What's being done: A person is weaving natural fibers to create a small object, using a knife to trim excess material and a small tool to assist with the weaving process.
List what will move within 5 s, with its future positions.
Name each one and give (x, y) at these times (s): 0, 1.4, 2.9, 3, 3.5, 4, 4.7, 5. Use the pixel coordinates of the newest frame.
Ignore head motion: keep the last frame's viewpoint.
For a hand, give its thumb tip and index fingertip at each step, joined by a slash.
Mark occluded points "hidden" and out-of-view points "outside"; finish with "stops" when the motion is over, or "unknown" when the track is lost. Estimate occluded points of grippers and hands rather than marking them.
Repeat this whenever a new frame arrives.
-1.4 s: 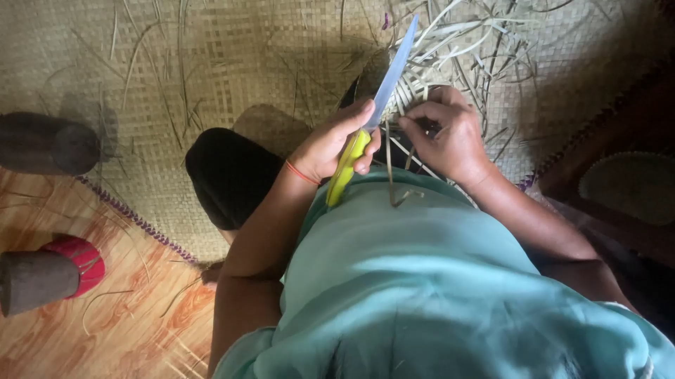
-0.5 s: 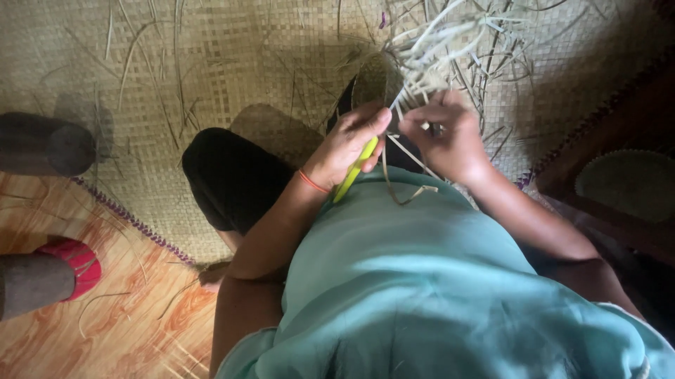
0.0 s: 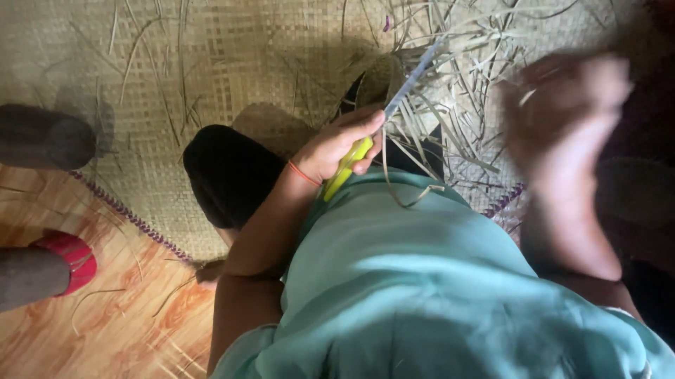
left hand: (375, 117)/(393, 114) (375, 108)/(390, 116) (386, 117)/(402, 111) (391, 118)/(403, 109) (385, 115)/(399, 105) (380, 112)/(397, 116) (395, 120)/(403, 124) (379, 122)/(399, 118)
right hand: (512, 87)/(540, 68) (418, 124)/(410, 121) (408, 132)/(413, 132) (406, 131)/(411, 131) (413, 128)/(415, 128) (412, 128)/(415, 126) (417, 138)/(408, 134) (592, 50)/(591, 15)

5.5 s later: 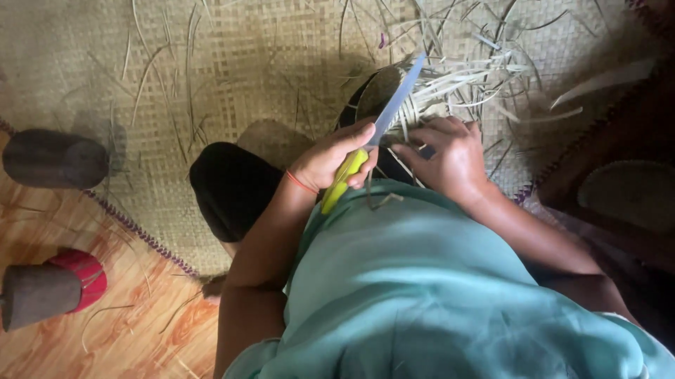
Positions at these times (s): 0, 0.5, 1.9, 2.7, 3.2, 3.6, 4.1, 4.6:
left hand: (371, 126)/(392, 117) (375, 122)/(393, 118) (388, 127)/(397, 118) (372, 127)/(389, 119) (375, 130)/(393, 122) (382, 138)/(397, 128) (374, 129)/(395, 127) (379, 128)/(398, 124)
right hand: (396, 149)/(411, 140) (400, 146)/(407, 144) (407, 147)/(404, 145) (405, 151)/(407, 141) (421, 135)/(421, 129) (417, 145)/(409, 139) (415, 133)/(411, 130) (404, 142)/(407, 136)

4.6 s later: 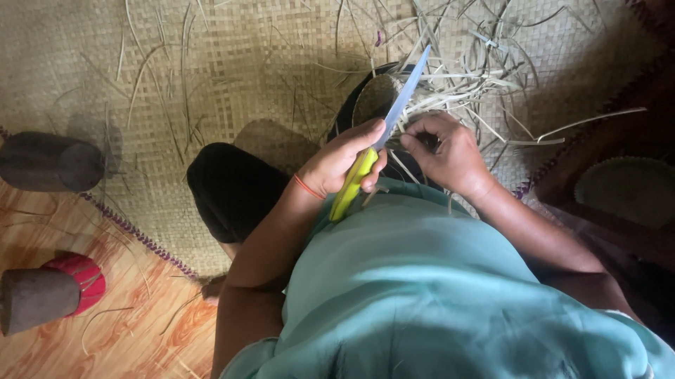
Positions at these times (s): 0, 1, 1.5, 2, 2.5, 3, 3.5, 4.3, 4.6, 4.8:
knife with yellow handle: (383, 135) (384, 134) (371, 125) (376, 131) (379, 133) (382, 134) (384, 133) (382, 134) (373, 133) (369, 130)
left hand: (379, 125)/(397, 122) (375, 133)/(394, 133) (366, 116)/(388, 117) (369, 122)/(390, 120) (377, 122)/(394, 125) (379, 126)/(394, 122) (383, 126)/(396, 119) (374, 133)/(397, 127) (367, 127)/(386, 116) (361, 119)/(382, 124)
right hand: (403, 140)/(406, 134) (534, 83)/(536, 85) (414, 141)/(412, 133) (402, 142)/(407, 138) (402, 143)/(407, 143) (405, 142)/(409, 141) (404, 143)/(410, 142) (535, 94)/(563, 70) (392, 144)/(402, 135) (390, 142)/(398, 140)

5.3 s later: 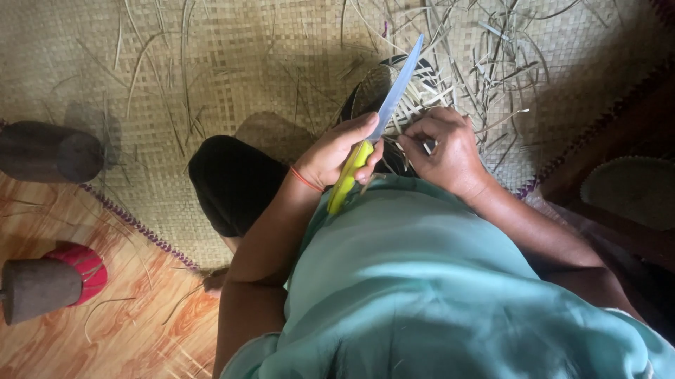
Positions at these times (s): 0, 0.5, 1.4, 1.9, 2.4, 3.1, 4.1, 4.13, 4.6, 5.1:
left hand: (372, 118)/(390, 122) (383, 123)/(397, 119) (377, 124)/(395, 114) (373, 125)/(396, 123) (378, 124)/(398, 123) (385, 126)/(400, 122) (374, 122)/(395, 116) (373, 121)/(394, 116) (375, 120)/(393, 117) (380, 123)/(396, 114)
right hand: (399, 140)/(407, 139) (408, 144)/(411, 143) (410, 135)/(411, 123) (405, 128)/(410, 124) (408, 129)/(410, 127) (406, 126)/(409, 126) (404, 136)/(410, 130) stops

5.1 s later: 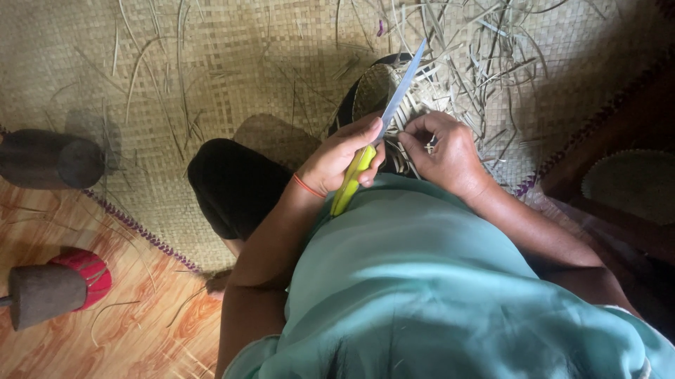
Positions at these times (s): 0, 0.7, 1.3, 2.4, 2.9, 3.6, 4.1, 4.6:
knife with yellow handle: (381, 130) (377, 133) (373, 132) (379, 133) (394, 135) (371, 126) (369, 129) (378, 127)
small woven fiber basket: (401, 99) (402, 100) (399, 101) (400, 103) (386, 91) (396, 92) (400, 97) (399, 98)
left hand: (376, 123)/(393, 113) (368, 131)/(389, 128) (366, 126)/(387, 120) (375, 126)/(390, 128) (396, 129)/(407, 110) (358, 117)/(376, 124) (363, 113)/(375, 130) (374, 117)/(387, 126)
right hand: (401, 136)/(407, 134) (552, 55)/(554, 36) (398, 133)/(405, 130) (415, 134)/(416, 134) (437, 127)/(434, 130) (578, 46)/(586, 45) (394, 134)/(402, 130) (405, 128)/(406, 129)

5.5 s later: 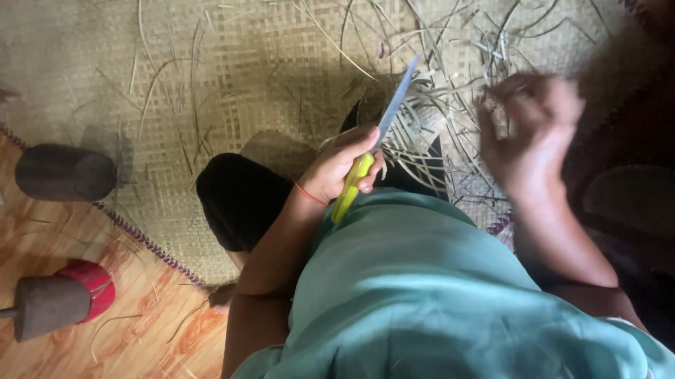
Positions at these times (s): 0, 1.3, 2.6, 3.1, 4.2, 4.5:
right hand: (484, 104)/(487, 94) (401, 146)/(405, 145) (398, 151)/(405, 146) (400, 150)/(408, 148) (398, 147)/(403, 141) (401, 152)/(406, 146)

